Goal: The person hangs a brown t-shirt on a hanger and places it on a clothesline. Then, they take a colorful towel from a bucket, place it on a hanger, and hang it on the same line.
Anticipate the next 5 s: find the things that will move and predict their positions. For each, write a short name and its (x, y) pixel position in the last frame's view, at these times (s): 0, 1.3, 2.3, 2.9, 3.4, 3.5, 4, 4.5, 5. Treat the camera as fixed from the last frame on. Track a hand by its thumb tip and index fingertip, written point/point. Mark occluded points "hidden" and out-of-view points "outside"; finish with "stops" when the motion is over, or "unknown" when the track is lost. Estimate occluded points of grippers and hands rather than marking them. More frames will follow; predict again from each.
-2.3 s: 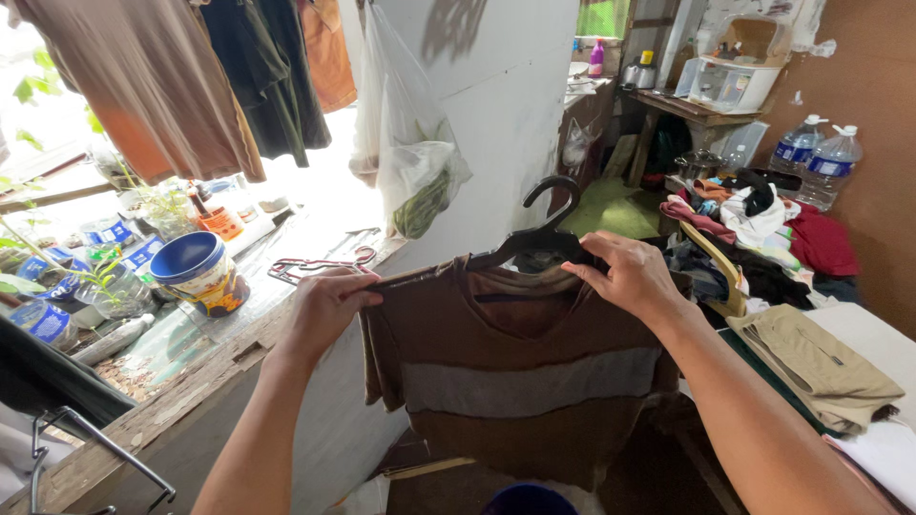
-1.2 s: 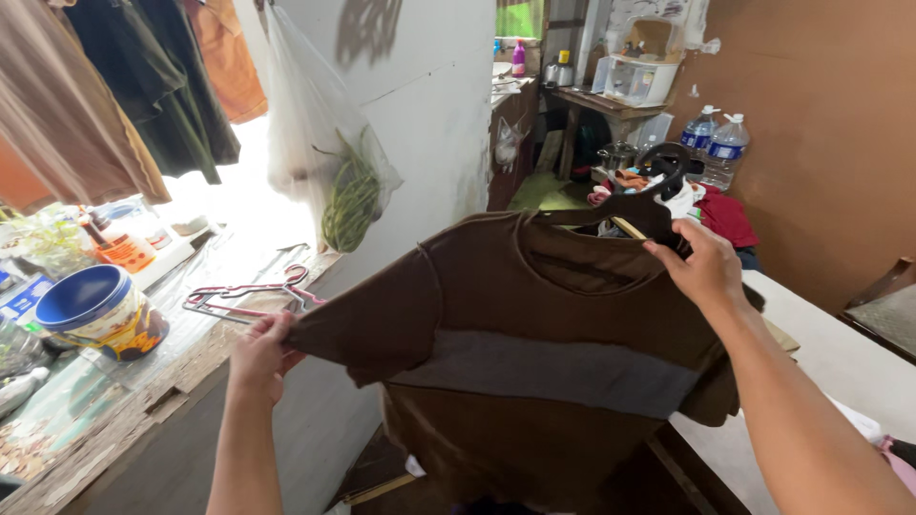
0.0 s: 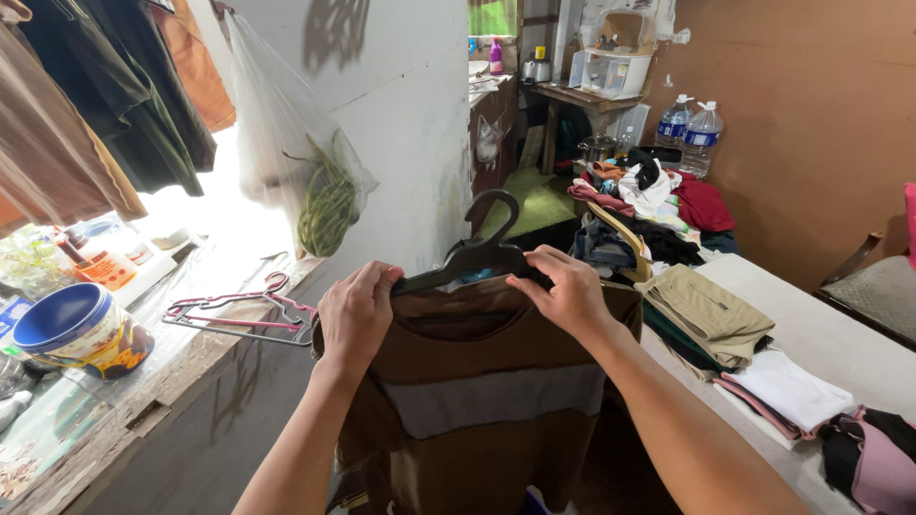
brown t-shirt with gray stripe: (487, 401) (366, 390) (376, 416) (389, 438) (399, 440) (407, 460) (368, 492) (316, 444) (266, 417)
thick black plastic hanger: (479, 256) (272, 211) (377, 254) (336, 269) (331, 256) (357, 258) (290, 317) (208, 272) (40, 209)
left hand: (396, 269)/(391, 275) (207, 264)/(195, 275) (314, 282)/(304, 284) (350, 407)/(356, 352) (372, 401)/(362, 361) (364, 419)/(352, 385) (313, 296)/(284, 278) (210, 205)/(191, 228) (57, 219)/outside
right hand: (510, 279)/(528, 262) (615, 297)/(602, 288) (446, 292)/(446, 256) (400, 286)/(408, 278) (396, 286)/(409, 279) (408, 284)/(421, 278) (345, 338)/(353, 327) (411, 294)/(396, 284) (303, 208)/(291, 198)

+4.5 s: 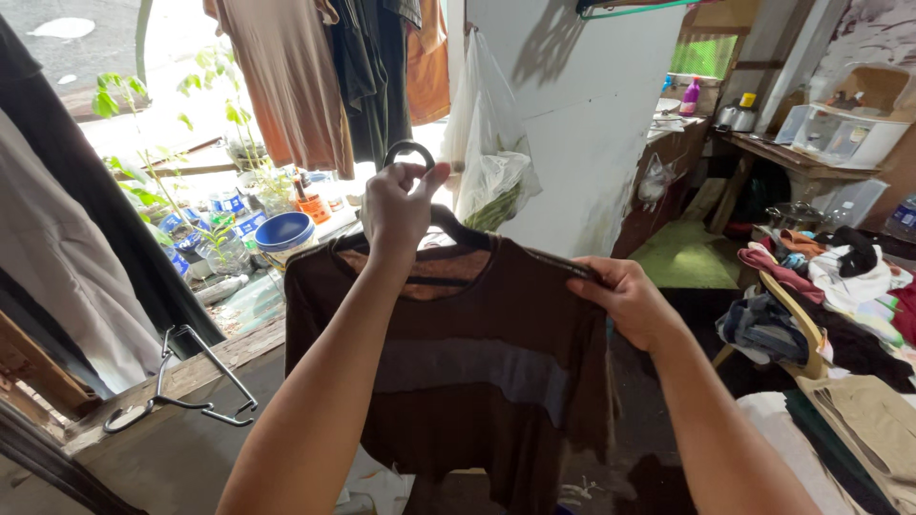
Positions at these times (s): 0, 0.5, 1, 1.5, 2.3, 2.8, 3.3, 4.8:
brown t-shirt with gray stripe: (458, 372) (432, 335) (360, 235) (294, 152) (243, 83) (225, 49) (218, 42) (288, 66)
thick black plastic hanger: (429, 217) (362, 146) outside outside outside outside outside hidden
left hand: (449, 170)/(426, 184) (366, 155)/(323, 129) (267, 245)/(284, 259) (252, 157)/(223, 130) (196, 66)/(168, 38) (170, 6)/outside outside (305, 206)/(294, 162)
right hand: (569, 284)/(556, 273) (513, 189)/(507, 179) (432, 45)/(429, 42) (345, 4)/outside outside outside outside (329, 155)/(323, 152)

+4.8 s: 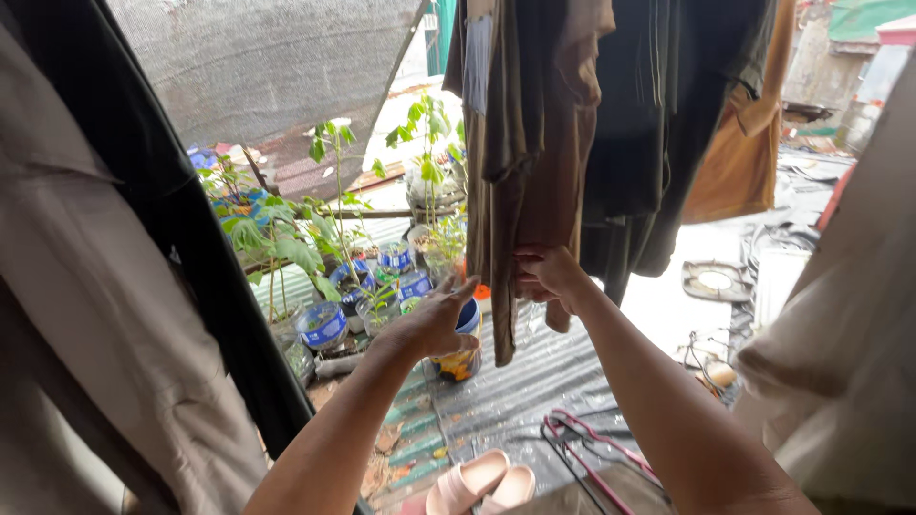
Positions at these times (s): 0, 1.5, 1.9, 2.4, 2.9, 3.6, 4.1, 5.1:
left hand: (475, 349)/(476, 276) outside outside outside outside outside unknown
right hand: (524, 263)/(515, 253) outside outside outside outside outside outside unknown

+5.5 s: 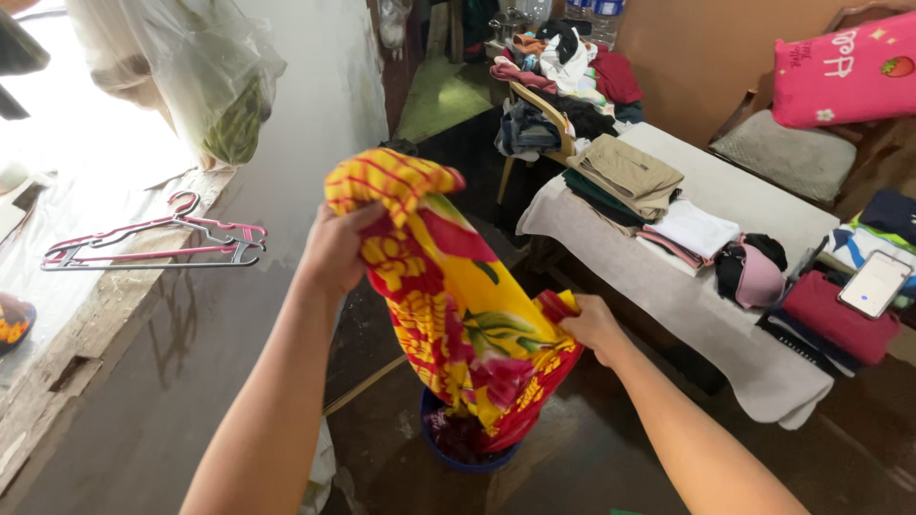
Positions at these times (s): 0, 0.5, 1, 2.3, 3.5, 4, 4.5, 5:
red and yellow floral towel: (458, 315) (454, 292) (464, 331) (470, 326) (513, 262) (525, 323) (508, 292) (516, 216)
left hand: (382, 202)/(385, 183) (420, 199)/(435, 189) (405, 256)/(422, 244) (432, 211)/(430, 206) (478, 309)/(466, 300) (474, 273)/(469, 246) (430, 292)/(430, 281) (486, 130)/(467, 133)
right hand: (560, 325)/(551, 311) (523, 325)/(506, 295) (490, 259)/(475, 246) (459, 241)/(449, 241) (539, 65)/(533, 76) (476, 257)/(469, 252) (539, 163)/(535, 148) (578, 37)/(568, 25)

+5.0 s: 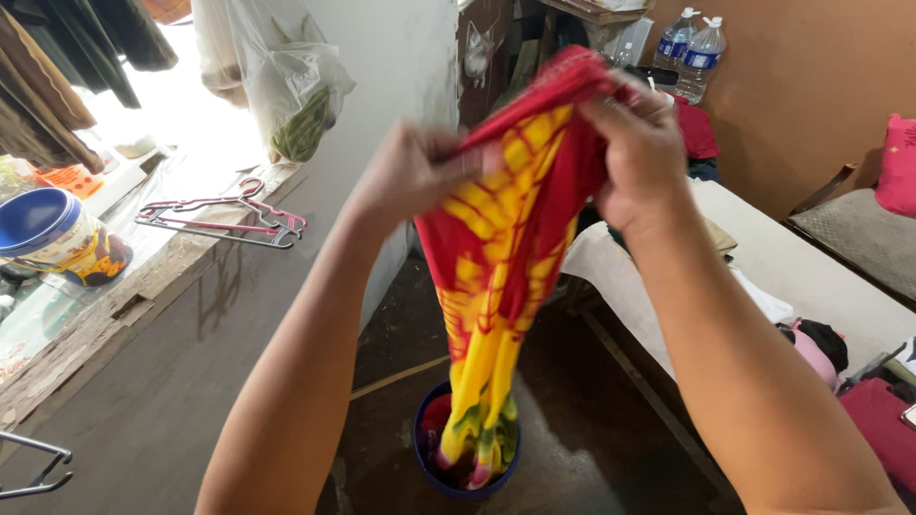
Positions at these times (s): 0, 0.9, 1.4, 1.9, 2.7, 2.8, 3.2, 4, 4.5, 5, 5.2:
red and yellow floral towel: (498, 257) (471, 333) (471, 383) (488, 329) (470, 397) (475, 391) (493, 253) (493, 360) (470, 362) (421, 376) (391, 372)
left hand: (489, 175)/(476, 174) (472, 261)/(473, 261) (438, 315)/(439, 302) (453, 360)/(450, 348) (466, 340)/(465, 329) (469, 352)/(463, 331) (411, 209)/(409, 185) (510, 326)/(486, 277) (426, 260)/(420, 242) (431, 316)/(394, 284) (388, 304)/(374, 289)
right hand: (580, 105)/(572, 93) (498, 210)/(496, 207) (506, 299)/(503, 264) (516, 220)/(516, 212) (462, 357)/(461, 346) (463, 334)/(461, 327) (573, 90)/(568, 67) (476, 251)/(475, 238) (486, 239)/(485, 242) (396, 304)/(387, 292) (356, 303)/(349, 291)

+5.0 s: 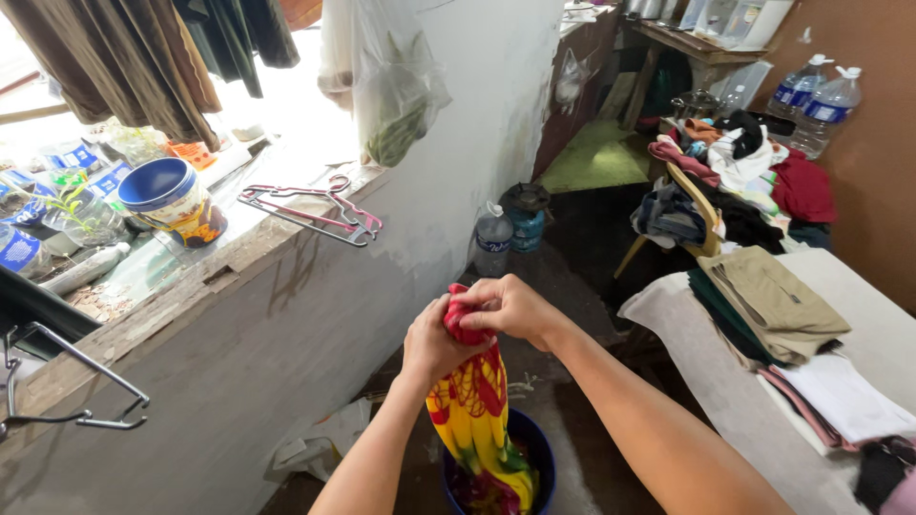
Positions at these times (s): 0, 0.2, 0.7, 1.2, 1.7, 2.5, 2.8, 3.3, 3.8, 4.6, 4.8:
red and yellow floral towel: (472, 401) (441, 388) (392, 347) (375, 332) (385, 329) (387, 335) (387, 337) (393, 340) (392, 339) (392, 350) (407, 361)
pink plastic hanger: (318, 207) (318, 207) (316, 203) (329, 218) (278, 225) (277, 225) (286, 196) (356, 196) stops
thin dark gray hanger: (309, 217) (309, 217) (309, 217) (325, 231) (307, 217) (304, 217) (317, 233) (317, 233) (317, 233) (337, 186) (408, 203)
left hand: (492, 340)/(460, 299) (449, 317)/(437, 299) (388, 321)/(384, 307) (375, 331)/(377, 314) (385, 333)/(389, 312) (387, 339)/(394, 319) (388, 342)/(396, 320) (392, 348)/(400, 326) (391, 346)/(398, 324) (396, 338)/(396, 317) (416, 332)/(412, 309)
right hand: (462, 322)/(453, 308) (421, 312)/(415, 299) (366, 238)/(380, 218) (364, 241)/(367, 242) (328, 252)/(328, 238) (336, 246)/(325, 235) (348, 220)/(337, 207) (394, 224)/(386, 210) (369, 226)/(373, 201) (380, 237)/(377, 231) (442, 238)/(447, 213)

